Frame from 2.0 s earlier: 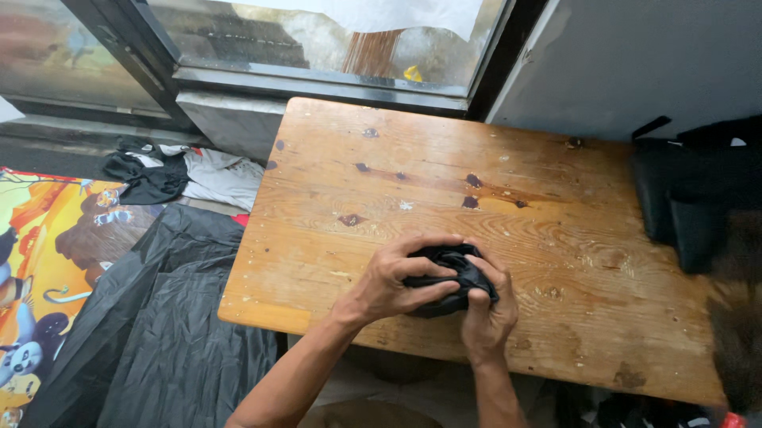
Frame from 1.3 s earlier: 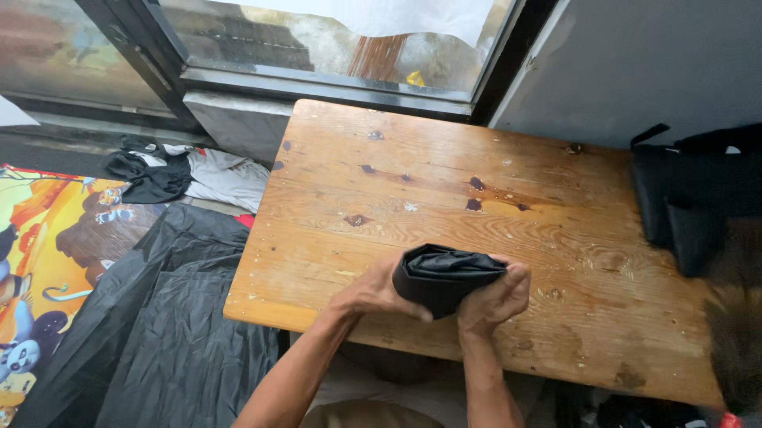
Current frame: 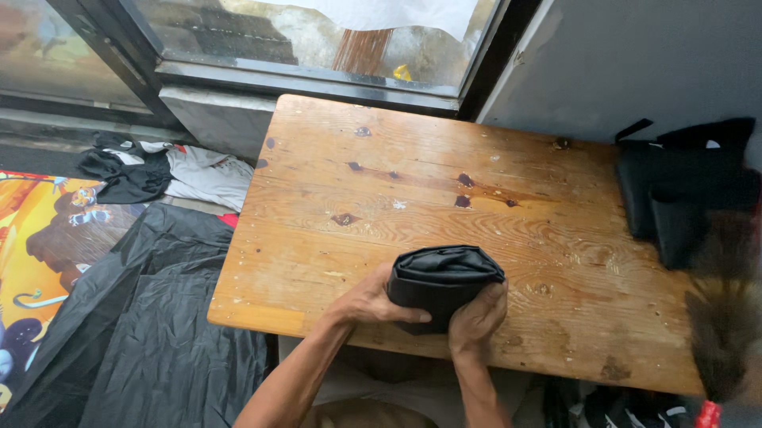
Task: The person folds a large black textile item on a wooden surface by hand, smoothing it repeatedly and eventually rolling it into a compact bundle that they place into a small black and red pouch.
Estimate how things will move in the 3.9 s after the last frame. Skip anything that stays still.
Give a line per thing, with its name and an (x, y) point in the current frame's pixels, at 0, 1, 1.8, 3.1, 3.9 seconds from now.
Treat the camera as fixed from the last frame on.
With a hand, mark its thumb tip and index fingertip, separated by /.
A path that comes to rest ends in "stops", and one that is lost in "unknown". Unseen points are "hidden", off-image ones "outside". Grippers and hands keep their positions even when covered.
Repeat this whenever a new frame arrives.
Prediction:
folded black textile bundle: (443, 285) (422, 277) (453, 277) (426, 299) (438, 311)
left hand: (430, 326)/(445, 277) (486, 359)/(484, 276) (484, 356)/(496, 284) (461, 395)/(473, 292) (430, 345)/(419, 279)
right hand: (503, 294)/(491, 275) (458, 271)/(458, 282) (666, 251)/(696, 241) (481, 302)/(470, 298) (477, 320)/(477, 297)

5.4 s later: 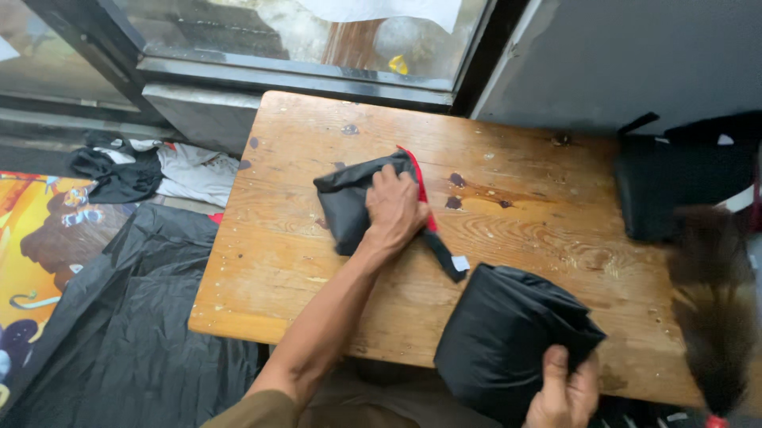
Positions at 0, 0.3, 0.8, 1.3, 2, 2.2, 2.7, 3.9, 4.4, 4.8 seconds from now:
folded black textile bundle: (514, 339) (457, 335) (465, 325) (435, 308) (443, 322) (445, 326) (450, 335) hidden (431, 345) (456, 342)
black pouch with red zipper: (369, 202) (372, 201) (423, 226) (429, 236) (412, 239) (410, 241) (426, 236) (457, 323) (429, 269) (434, 273)
left hand: (431, 209)/(403, 192) (395, 228)/(400, 222) (422, 308)/(444, 279) (419, 280)/(429, 276) (422, 273)/(421, 265) (422, 283)/(420, 275) (406, 278)/(371, 230) (397, 363)/(424, 286) (405, 326)/(407, 294) (409, 343)/(428, 319)
right hand: (560, 355)/(576, 331) (499, 333)/(520, 301) (479, 331)/(508, 308) (438, 312)/(453, 291) (433, 290)/(440, 287) (426, 291)/(437, 287) (476, 306)/(489, 289) (419, 368)/(457, 317) (455, 369)/(491, 297) (442, 331)/(445, 321)

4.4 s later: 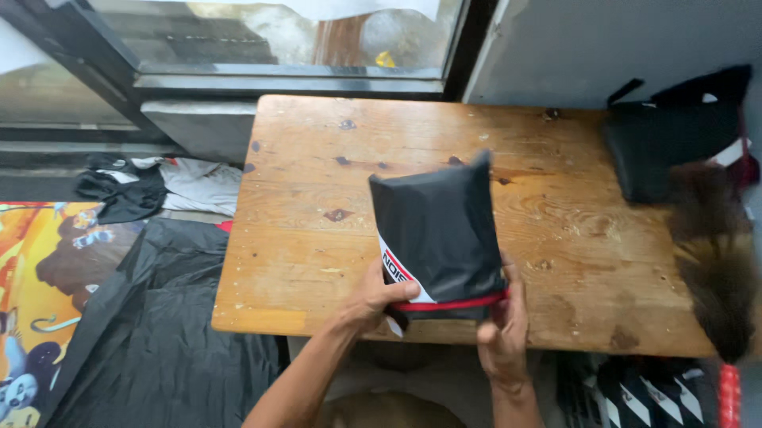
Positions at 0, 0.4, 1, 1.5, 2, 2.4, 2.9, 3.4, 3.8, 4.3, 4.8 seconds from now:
folded black textile bundle: (446, 314) (470, 311) hidden hidden hidden hidden hidden hidden hidden (467, 283) (456, 263)
black pouch with red zipper: (438, 240) (443, 246) (445, 236) (436, 235) (442, 229) (441, 225) (426, 228) (429, 226) (433, 227) (457, 291) (442, 277)
left hand: (420, 298)/(419, 272) (426, 313)/(441, 293) (402, 288)/(412, 271) (397, 288)/(392, 291) (412, 286)/(413, 286) (409, 279)/(404, 292) (399, 310)/(409, 282) (407, 287)/(420, 284) (422, 278)/(424, 281) (411, 293)/(414, 291) (398, 302)/(406, 274)
right hand: (473, 330)/(499, 264) (455, 303)/(457, 293) (431, 293)/(435, 274) (430, 279)/(440, 263) (454, 289)/(449, 251) (467, 267)/(457, 264) (431, 310)/(453, 298) (409, 300)/(421, 297) (431, 300)/(434, 290) (444, 324)/(437, 313) (441, 302)/(411, 287)

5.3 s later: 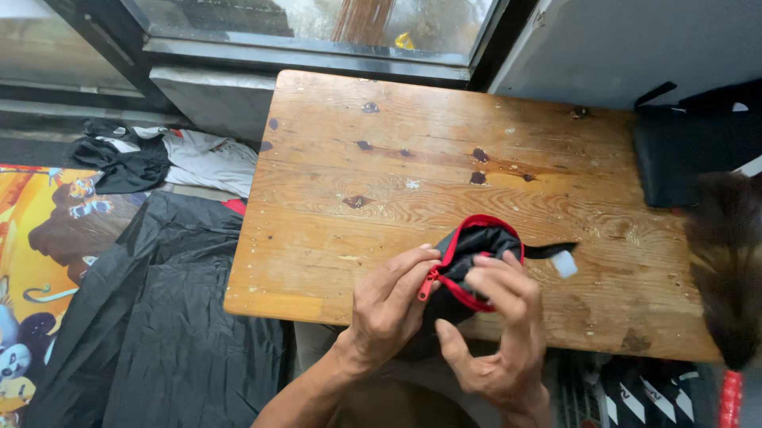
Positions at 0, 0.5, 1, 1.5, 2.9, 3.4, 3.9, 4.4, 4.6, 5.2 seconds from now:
folded black textile bundle: (479, 252) (492, 253) (493, 252) (495, 259) hidden hidden hidden hidden hidden hidden
black pouch with red zipper: (462, 279) (476, 270) (476, 284) (480, 289) (437, 348) (441, 343) (454, 325) (441, 331) (442, 333) (430, 293)
left hand: (436, 290)/(438, 271) (444, 302)/(452, 283) (453, 307)/(449, 287) (454, 318)/(451, 303) (434, 375)/(440, 325) (436, 359)/(438, 330) (431, 357)/(435, 331) (419, 359)/(420, 319) (413, 360)/(419, 324) (464, 376)/(482, 362)
right hand: (443, 324)/(468, 283) (446, 308)/(451, 299) (479, 285)/(482, 302) (481, 292)/(482, 309) (426, 390)/(425, 362) (460, 348)/(450, 325) (430, 341)/(433, 342) (458, 333)/(463, 345) (468, 330)/(471, 340) (521, 250)/(524, 247)

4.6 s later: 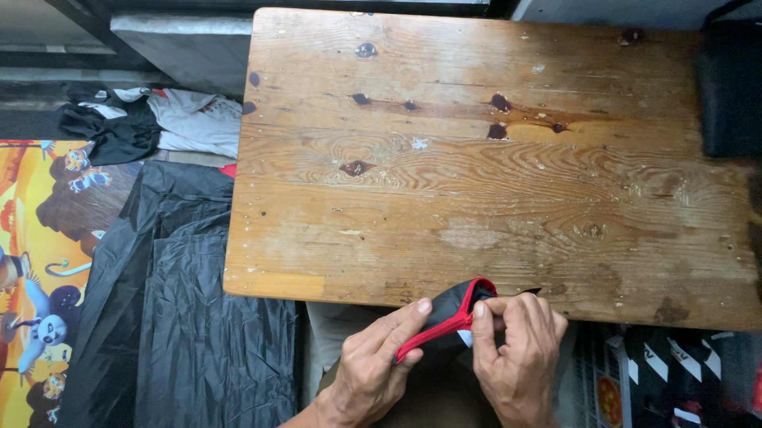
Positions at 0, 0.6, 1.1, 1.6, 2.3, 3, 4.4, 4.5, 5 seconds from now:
black pouch with red zipper: (452, 319) (439, 276) (438, 232) (443, 259) (465, 163) (457, 215) (419, 202) (421, 204) (426, 196)
feather duster with red handle: outside outside outside outside outside outside (504, 301) (518, 326) (499, 244)
left hand: (418, 357)/(425, 315) (476, 378)/(496, 364) (446, 268)/(439, 207) (450, 268)/(396, 197) (394, 242)/(425, 237) (470, 226)/(419, 158) (370, 248)/(376, 228) (369, 249)/(379, 231) (374, 255)/(378, 231)
right hand: (482, 313)/(486, 322) (548, 222)/(552, 218) (430, 264)/(454, 198) (468, 255)/(516, 202) (737, 270)/outside outside (592, 319)/(549, 300) (599, 307)/(554, 284) (579, 260)/(554, 225)

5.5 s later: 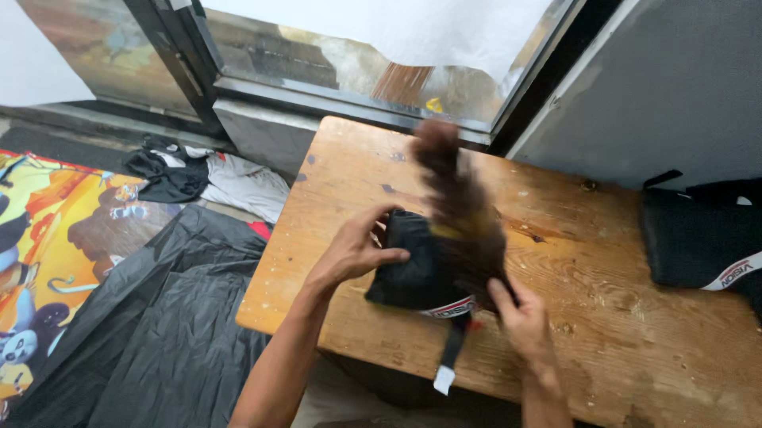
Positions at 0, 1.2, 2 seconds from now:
black pouch with red zipper: (423, 267) (420, 263) (412, 304)
feather duster with red handle: (467, 226) (457, 315) (490, 238)
left hand: (406, 265)/(403, 229) (378, 298)/(367, 273) (379, 342)/(367, 292)
right hand: (495, 291)/(489, 278) (521, 335)/(499, 305) (462, 316)/(474, 279)

